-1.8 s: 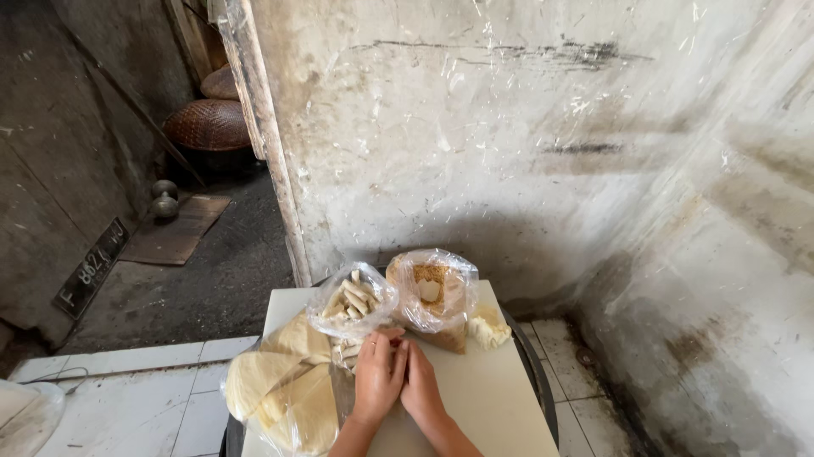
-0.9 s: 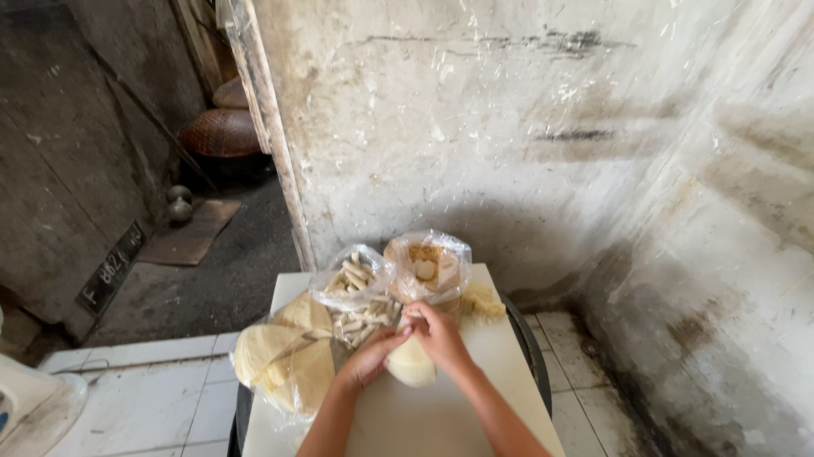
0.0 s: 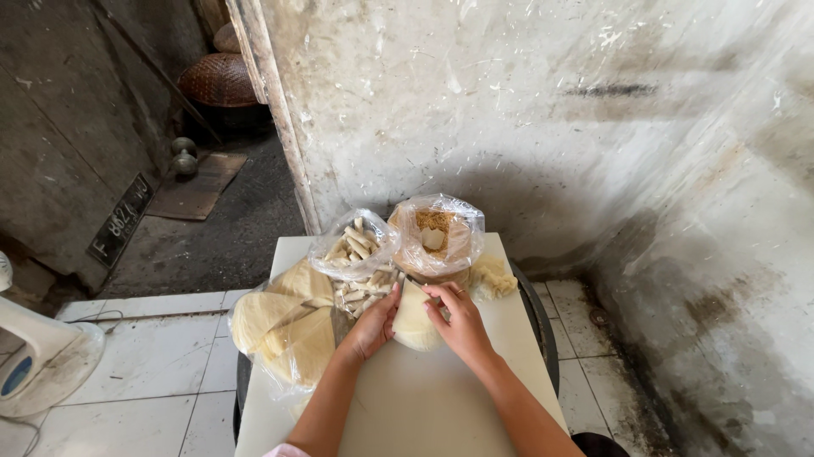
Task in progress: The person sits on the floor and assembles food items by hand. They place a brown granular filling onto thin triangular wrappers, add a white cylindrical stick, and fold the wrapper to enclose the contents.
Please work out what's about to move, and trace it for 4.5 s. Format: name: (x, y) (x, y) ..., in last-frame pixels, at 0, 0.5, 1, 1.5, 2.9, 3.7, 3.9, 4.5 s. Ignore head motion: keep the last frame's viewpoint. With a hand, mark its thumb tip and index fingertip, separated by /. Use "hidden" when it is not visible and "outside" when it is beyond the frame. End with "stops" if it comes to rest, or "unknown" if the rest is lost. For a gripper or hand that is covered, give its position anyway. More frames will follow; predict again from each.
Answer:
stack of triangular wrappers: (413, 317) (417, 324) (407, 322) (398, 310) (417, 332) (413, 334) (395, 305) (398, 306)
thin triangular wrapper: hidden hidden (421, 318) (442, 341) stops
thin triangular wrapper: hidden hidden hidden hidden hidden (436, 316) (430, 358) (432, 352)
left hand: (396, 285)/(419, 294) (410, 299)/(422, 306) (403, 293)/(413, 297) (391, 282)/(400, 288) (403, 289)/(428, 302) (417, 299)/(425, 303) (384, 279)/(395, 278) (388, 281)/(398, 281)
right hand: (424, 305)/(424, 289) (425, 308)/(426, 299) (434, 310)/(427, 303) (441, 326)/(441, 312) (431, 302)/(429, 294) (442, 297)/(442, 294) (429, 338)/(427, 326) (431, 329)/(435, 316)

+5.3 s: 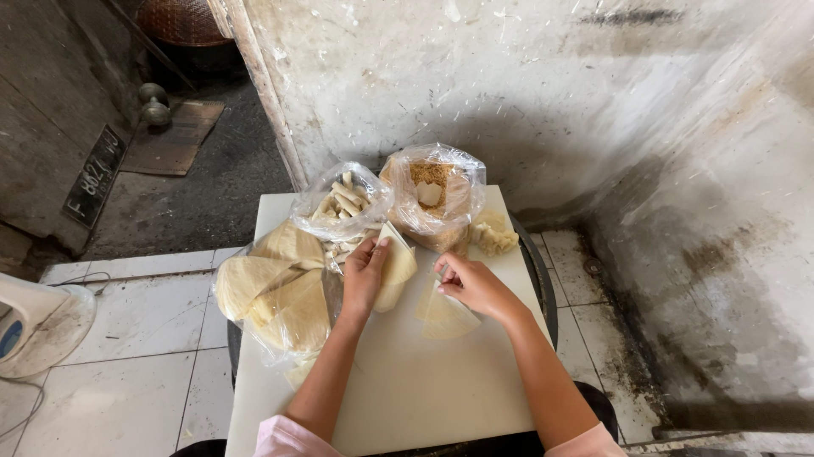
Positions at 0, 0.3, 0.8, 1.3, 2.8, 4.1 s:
stack of triangular wrappers: (396, 269) (398, 270) (400, 273) (410, 288) (410, 292) (404, 280)
left hand: (384, 241)/(394, 243) (388, 244)/(396, 245) (392, 247)/(398, 250) (398, 251)/(418, 261) (401, 250)/(419, 261) (404, 254)/(408, 255)
right hand: (437, 290)/(439, 273) (434, 289)/(436, 270) (432, 267)/(433, 252) (425, 267)/(428, 252) (428, 270)/(426, 264) (425, 289)/(420, 283)

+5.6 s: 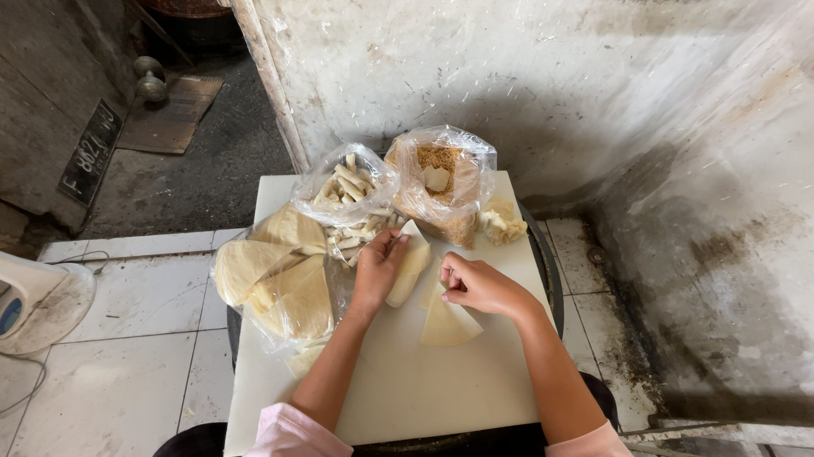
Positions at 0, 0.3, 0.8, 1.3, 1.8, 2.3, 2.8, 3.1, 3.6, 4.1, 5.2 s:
left hand: (405, 238)/(408, 240) (405, 238)/(409, 241) (409, 240)/(410, 239) (420, 251)/(424, 247) (416, 244)/(419, 246) (417, 245)/(417, 246) (419, 246)/(419, 246) (421, 248)/(420, 247) (424, 249)/(422, 249) (418, 243)/(415, 241) (425, 250)/(431, 247)
right hand: (442, 299)/(448, 279) (442, 297)/(448, 276) (439, 269)/(447, 252) (433, 260)/(436, 242) (430, 291)/(440, 281) (436, 296)/(447, 285) (437, 293)/(448, 284) (437, 293)/(447, 285) (442, 295)/(453, 282) (446, 295)/(456, 276) (427, 267)/(432, 242)

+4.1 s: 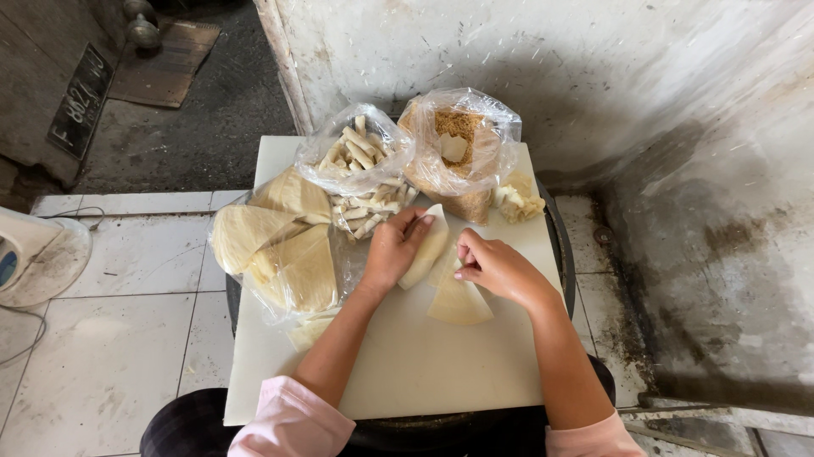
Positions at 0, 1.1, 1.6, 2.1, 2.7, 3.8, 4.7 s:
stack of triangular wrappers: (427, 248) (426, 251) (443, 234) (445, 237) (433, 244) (430, 245) (436, 247)
left hand: (430, 220)/(427, 217) (437, 227)/(443, 224) (450, 243)/(452, 225) (440, 240)/(445, 220) (437, 235)/(443, 216) (436, 235)/(442, 221) (427, 231)/(437, 219)
right hand: (455, 276)/(467, 257) (438, 247)/(445, 219) (463, 224)/(463, 215) (466, 218)/(470, 216) (441, 252)/(442, 245) (433, 260)/(434, 251) (453, 229)/(460, 229)

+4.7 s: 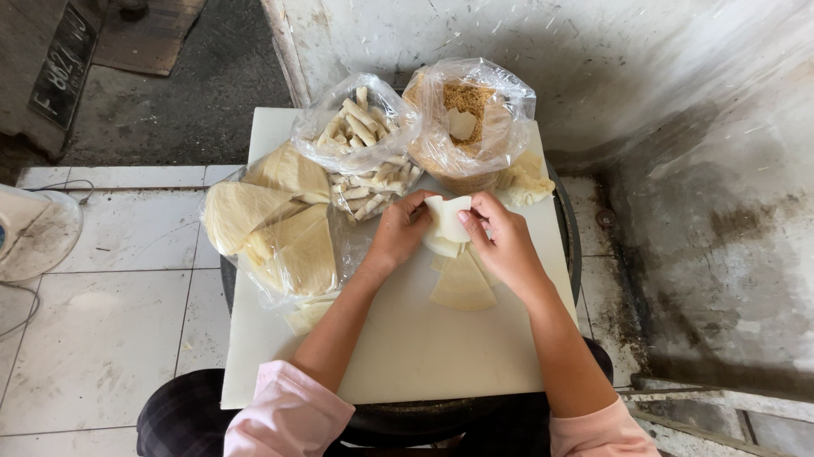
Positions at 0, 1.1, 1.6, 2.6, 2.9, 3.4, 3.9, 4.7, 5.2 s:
stack of triangular wrappers: (440, 231) (447, 227) (432, 213) (434, 215) (435, 221) (438, 221) (439, 226) stops
thin triangular wrapper: (452, 217) (456, 340) (462, 309) (466, 301) stops
left hand: (431, 215)/(442, 202) (433, 209)/(443, 202) (415, 197)/(419, 183) (420, 197)/(424, 187) (427, 202)/(431, 191) (430, 202)/(433, 192) (436, 209)/(437, 195) stops
right hand: (459, 214)/(467, 214) (467, 327)/(465, 312) (467, 289)/(480, 274) (467, 237)/(481, 225) (445, 238)/(454, 214) (443, 242)/(451, 211) (438, 249)/(447, 219) (454, 218)/(458, 211) (466, 206)/(476, 199)

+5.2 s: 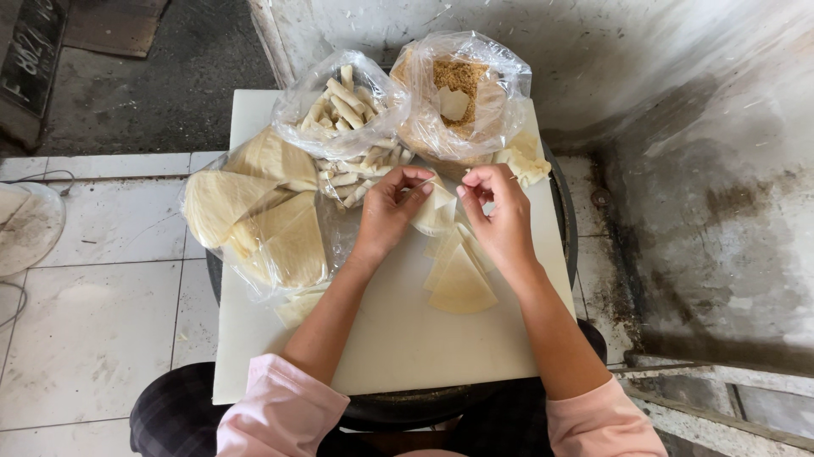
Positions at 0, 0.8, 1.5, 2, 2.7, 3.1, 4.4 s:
stack of triangular wrappers: (435, 208) (432, 206) (416, 188) (420, 182) (426, 185) (430, 186) (447, 197)
thin triangular wrapper: hidden (436, 203) (453, 208) (443, 226) (456, 303) stops
left hand: (428, 189)/(429, 177) (423, 185)/(427, 182) (411, 175)/(412, 169) (411, 176)/(410, 167) (418, 177)/(416, 170) (423, 177)/(423, 169) (439, 195)/(441, 182)
right hand: (459, 186)/(470, 179) (444, 202)/(444, 186) (471, 183)/(469, 178) (441, 218)/(437, 211) (462, 287)/(478, 254) (479, 251)/(483, 234) (451, 202)/(460, 194)

